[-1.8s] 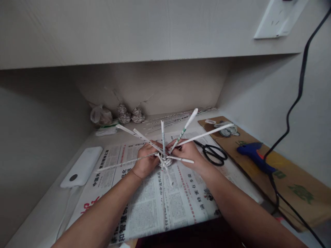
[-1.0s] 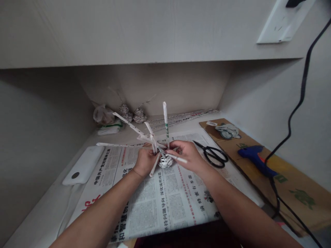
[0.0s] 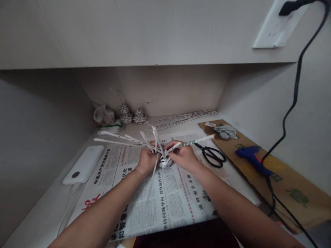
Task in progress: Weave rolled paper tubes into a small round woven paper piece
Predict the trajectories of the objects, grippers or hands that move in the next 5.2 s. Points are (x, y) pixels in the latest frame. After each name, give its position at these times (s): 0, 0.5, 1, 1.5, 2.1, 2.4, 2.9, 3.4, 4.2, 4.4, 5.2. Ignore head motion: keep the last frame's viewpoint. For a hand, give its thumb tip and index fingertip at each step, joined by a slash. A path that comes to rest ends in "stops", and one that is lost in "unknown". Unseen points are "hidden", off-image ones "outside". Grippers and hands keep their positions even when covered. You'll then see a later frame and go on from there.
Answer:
left hand: (167, 150)/(163, 151) (160, 149)/(162, 145) (159, 147)/(163, 143) (164, 147)/(166, 147) (163, 153)/(167, 151) (163, 148)/(163, 151) (162, 149)/(161, 150) (164, 151)/(165, 151) (166, 150)/(164, 151) (166, 151)/(164, 152) (164, 148)/(162, 144)
right hand: (165, 152)/(164, 150) (169, 143)/(171, 149) (163, 157)/(166, 154) (166, 149)/(165, 151) (168, 148)/(163, 148) (169, 148)/(163, 148) (167, 148)/(163, 149) (167, 147)/(169, 147) (167, 150)/(169, 148) (164, 152)/(165, 148) (171, 143)/(172, 147)

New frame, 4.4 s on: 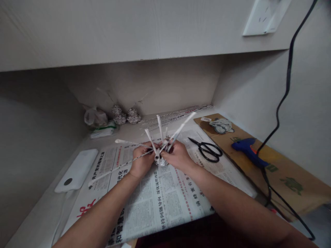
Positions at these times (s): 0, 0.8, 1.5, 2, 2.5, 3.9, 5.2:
woven paper piece with protruding tube spokes: (161, 158) (162, 153) (161, 151) (163, 157) (166, 157) (163, 159) (161, 161)
left hand: (161, 150)/(159, 151) (158, 147)/(157, 143) (158, 146)/(157, 150) (160, 149)/(158, 149) (160, 148)/(162, 150) (161, 152)/(167, 154) (161, 151)/(162, 148)
right hand: (159, 151)/(160, 147) (165, 142)/(166, 146) (164, 142)/(164, 145) (163, 145)/(162, 146) (165, 142)/(164, 142) unknown

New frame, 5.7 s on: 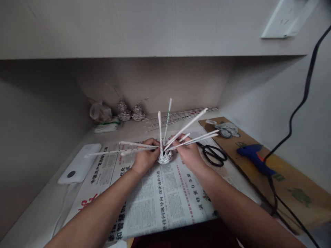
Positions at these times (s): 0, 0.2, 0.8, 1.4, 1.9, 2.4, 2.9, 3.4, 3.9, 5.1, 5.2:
left hand: (162, 147)/(160, 149) (161, 146)/(160, 149) (164, 150)/(163, 152) (165, 149)/(163, 152) (165, 147)/(164, 147) (163, 147)/(162, 148) (164, 147)/(161, 147) (163, 149)/(166, 149) (166, 155)/(171, 155) (164, 150)/(162, 147) (165, 150)/(164, 146)
right hand: (170, 140)/(171, 141) (167, 143)/(170, 140) (165, 148)/(167, 148) (167, 149)/(168, 147) (167, 147)/(170, 146) (168, 144)/(171, 145) (167, 145)/(166, 145) (167, 148)/(168, 153) (168, 145)/(170, 151) (166, 146)/(166, 150) (165, 148)/(165, 150)

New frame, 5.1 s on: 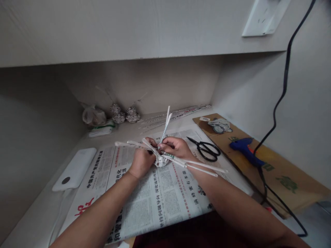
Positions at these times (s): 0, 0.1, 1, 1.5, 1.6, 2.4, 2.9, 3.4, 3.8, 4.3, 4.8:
woven paper piece with protruding tube spokes: (161, 158) (161, 159) (160, 157) (162, 157) (162, 157) (161, 157) (161, 157) (159, 154) (157, 154) (156, 154) (155, 155)
left hand: (159, 149)/(157, 147) (160, 150)/(159, 146) (157, 149)/(158, 149) (157, 150)/(159, 152) (157, 150)/(159, 152) (155, 149)/(158, 148) (157, 149)/(158, 150) (154, 149)/(155, 151) (153, 146)/(152, 144) (155, 146)/(154, 139) (154, 147)/(156, 144)
right hand: (159, 146)/(160, 149) (159, 147)/(159, 150) (162, 148)/(159, 147) (165, 145)/(165, 147) (165, 146)/(165, 146) (163, 149)/(160, 149) (164, 146)/(162, 143) (164, 143)/(167, 150) (160, 150)/(159, 149) (157, 154)/(157, 152) (158, 157)/(155, 156)

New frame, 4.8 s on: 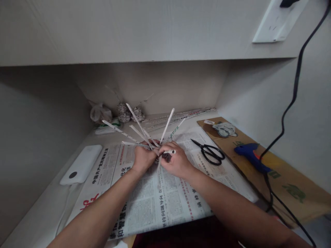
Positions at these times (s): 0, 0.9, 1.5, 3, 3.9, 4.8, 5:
left hand: (158, 147)/(161, 144) (158, 147)/(161, 145) (160, 147)/(161, 146) (161, 151)/(165, 153) (162, 149)/(163, 146) (162, 150)/(163, 152) (162, 149)/(162, 151)
right hand: (163, 157)/(159, 156) (162, 152)/(162, 152) (165, 150)/(164, 148) (166, 141)/(166, 146) (164, 145)/(162, 148) (167, 144)/(169, 146) (167, 147)/(167, 148)

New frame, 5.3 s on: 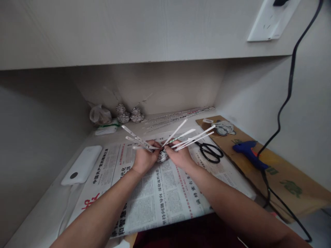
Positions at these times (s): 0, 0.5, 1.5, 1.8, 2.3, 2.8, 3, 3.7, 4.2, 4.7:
woven paper piece with protruding tube spokes: (162, 155) (164, 156) (163, 161) (163, 162) (164, 162) (163, 163) (163, 162) (166, 159) stops
left hand: (160, 148)/(161, 149) (164, 156)/(165, 149) (159, 156)/(164, 158) (158, 158)/(162, 160) (164, 159)/(160, 157) (161, 160)/(162, 160) (163, 156)/(159, 157) (164, 150)/(163, 149) (165, 149)/(165, 149) (162, 148)/(163, 148)

